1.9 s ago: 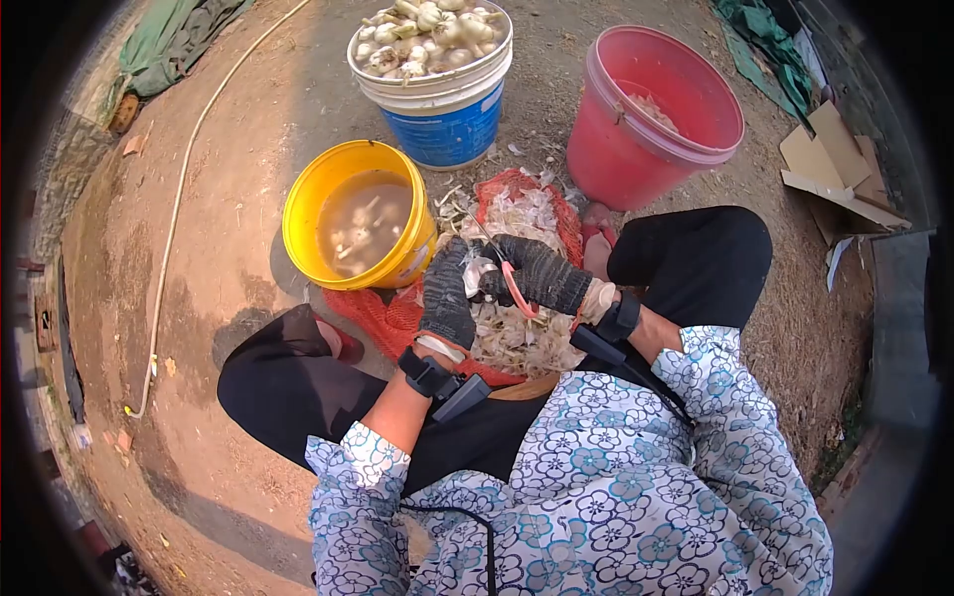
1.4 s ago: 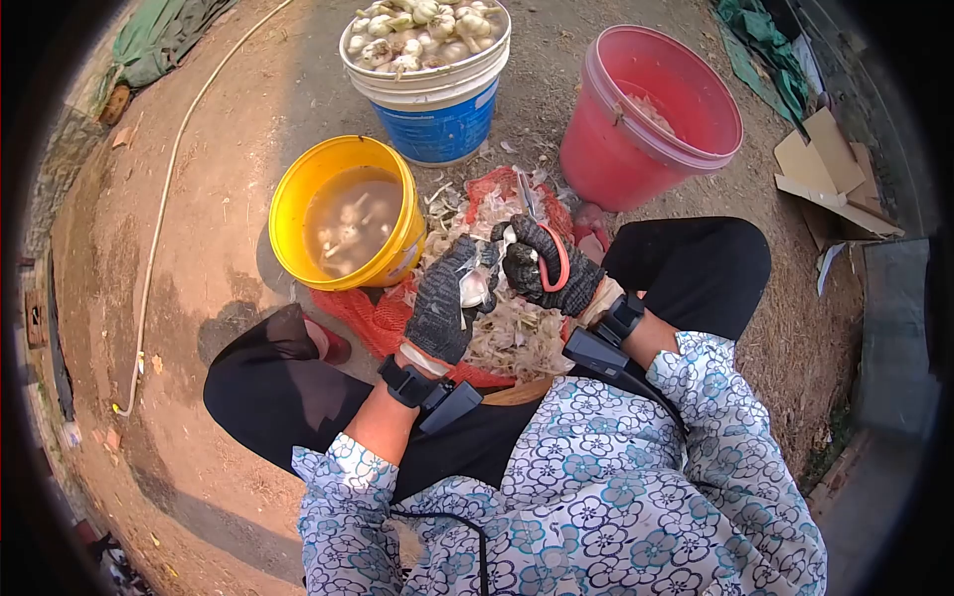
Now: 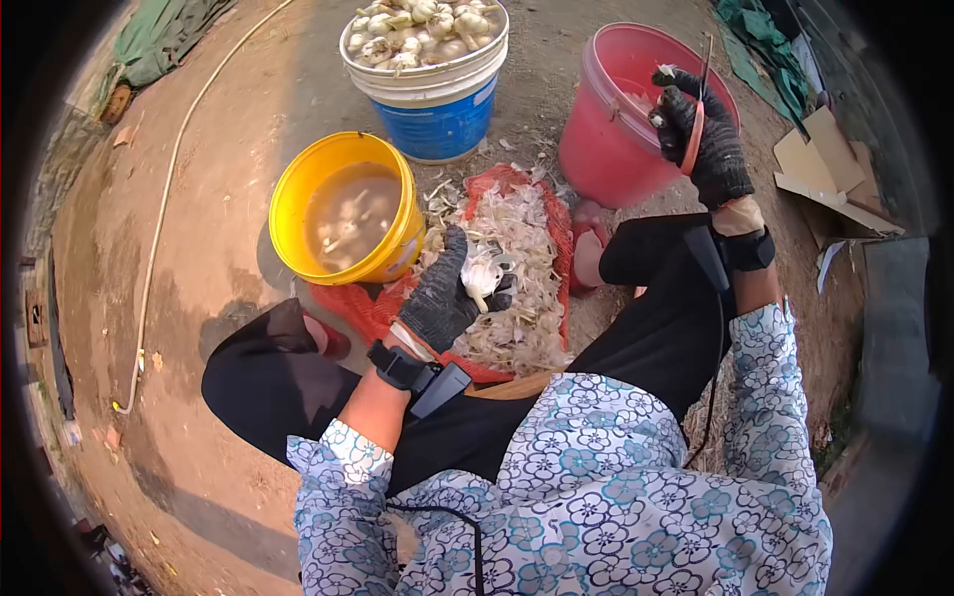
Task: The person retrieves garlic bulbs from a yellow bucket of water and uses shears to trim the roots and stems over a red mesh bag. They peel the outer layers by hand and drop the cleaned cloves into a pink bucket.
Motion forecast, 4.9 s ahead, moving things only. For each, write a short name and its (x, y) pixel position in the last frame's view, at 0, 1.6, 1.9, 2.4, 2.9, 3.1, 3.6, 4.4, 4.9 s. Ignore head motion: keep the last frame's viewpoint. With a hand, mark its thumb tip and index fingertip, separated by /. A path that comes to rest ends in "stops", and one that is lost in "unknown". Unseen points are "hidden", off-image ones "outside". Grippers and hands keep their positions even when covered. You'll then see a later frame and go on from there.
pink-handled shears: (699, 107) (542, 215) (512, 262) (489, 265) (526, 215) (662, 129) (520, 252) (504, 232) (573, 183)
garlic bulb: (480, 274) (481, 275) (479, 279) (485, 291) (505, 292) (505, 292) (497, 271) (478, 262) (482, 261)
left hand: (467, 246)/(495, 245) (479, 270)/(490, 256) (462, 248)/(490, 261) (494, 303)/(499, 266) (492, 260)/(505, 268) (493, 273)/(511, 269) (482, 249)/(503, 248) (471, 225)/(489, 228) (466, 252)/(485, 246)
right hand: (664, 97)/(658, 84) (532, 228)/(521, 202) (514, 266)/(488, 241) (497, 279)/(482, 255) (522, 224)/(516, 215) (656, 133)/(658, 104) (515, 254)/(492, 224) (486, 227)/(481, 226) (560, 173)/(548, 174)

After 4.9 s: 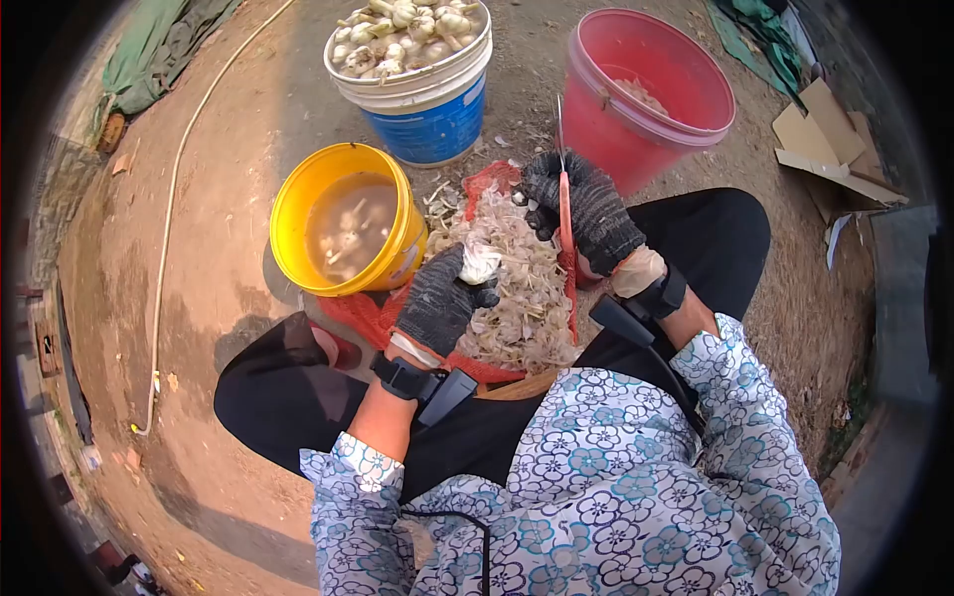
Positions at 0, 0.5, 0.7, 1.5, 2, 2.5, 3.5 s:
pink-handled shears: (563, 177) (531, 249) (506, 246) (505, 263) (494, 256) (499, 243) (501, 240)
garlic bulb: (479, 264) (480, 247) (475, 235) (474, 259) (460, 257) (465, 257) (460, 278)
left hand: (461, 255)/(480, 248) (468, 251)/(472, 229) (461, 245)/(471, 227) (450, 252)/(465, 244) (450, 244)/(463, 239) (450, 246)/(460, 237) (448, 254)/(461, 250)
right hand: (550, 168)/(538, 170) (532, 249)/(528, 241) (503, 249)/(506, 244) (491, 269)/(475, 253) (491, 259)/(483, 231) (490, 257)/(488, 223) (481, 251)/(478, 236)

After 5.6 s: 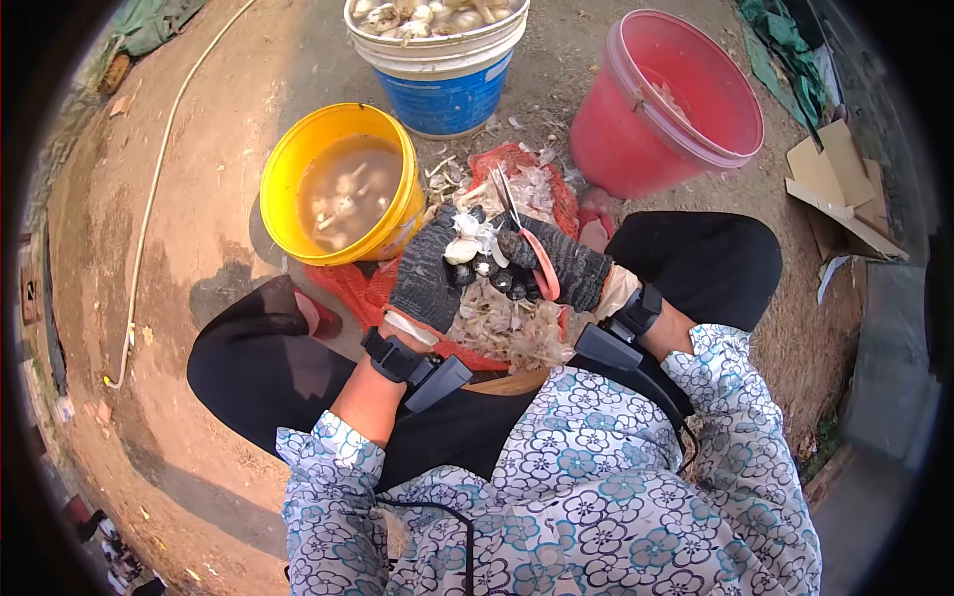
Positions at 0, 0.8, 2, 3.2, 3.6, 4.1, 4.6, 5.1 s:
pink-handled shears: (522, 231) (554, 216) (508, 224) (523, 243) (546, 221) (543, 224) (734, 129) (531, 236)
garlic bulb: (468, 241) (482, 214) (461, 215) (477, 237) (497, 246) (493, 251) (469, 223) (485, 224)
left hand: (448, 228)/(462, 213) (482, 221)/(476, 201) (459, 225)/(446, 202) (474, 257)/(475, 225) (476, 233)/(491, 232) (478, 262)/(486, 236) (457, 221)/(469, 217) (488, 242)/(484, 220)
right hand: (519, 249)/(493, 232) (539, 217)/(539, 204) (495, 240)/(477, 208) (515, 230)/(503, 217) (524, 254)/(507, 224) (541, 248)/(520, 244) (699, 135)/(695, 124) (515, 238)/(512, 227)

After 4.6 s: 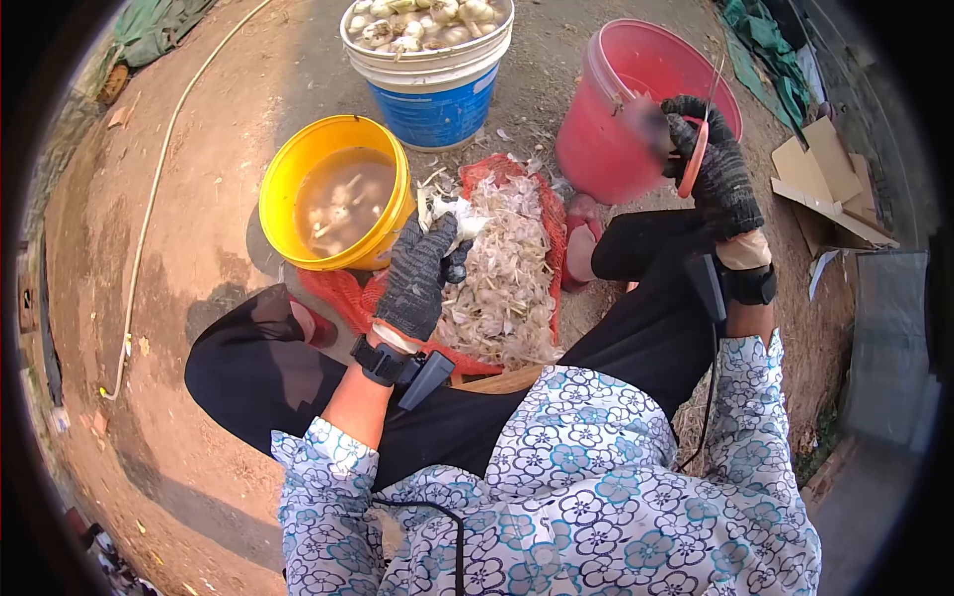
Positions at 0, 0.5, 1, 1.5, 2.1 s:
pink-handled shears: (705, 122) (518, 234) (529, 223) (515, 240) (525, 224)
garlic bulb: (459, 221) (475, 223) (480, 225) (464, 231) (477, 239)
left hand: (448, 219)/(459, 215) (477, 239)/(474, 220) (481, 236)/(478, 217) (461, 233)/(463, 226) (473, 240)/(485, 241)
right hand: (671, 130)/(669, 121) (503, 236)/(500, 227) (513, 221)/(503, 228) (513, 231)/(503, 219) (516, 231)/(505, 223)

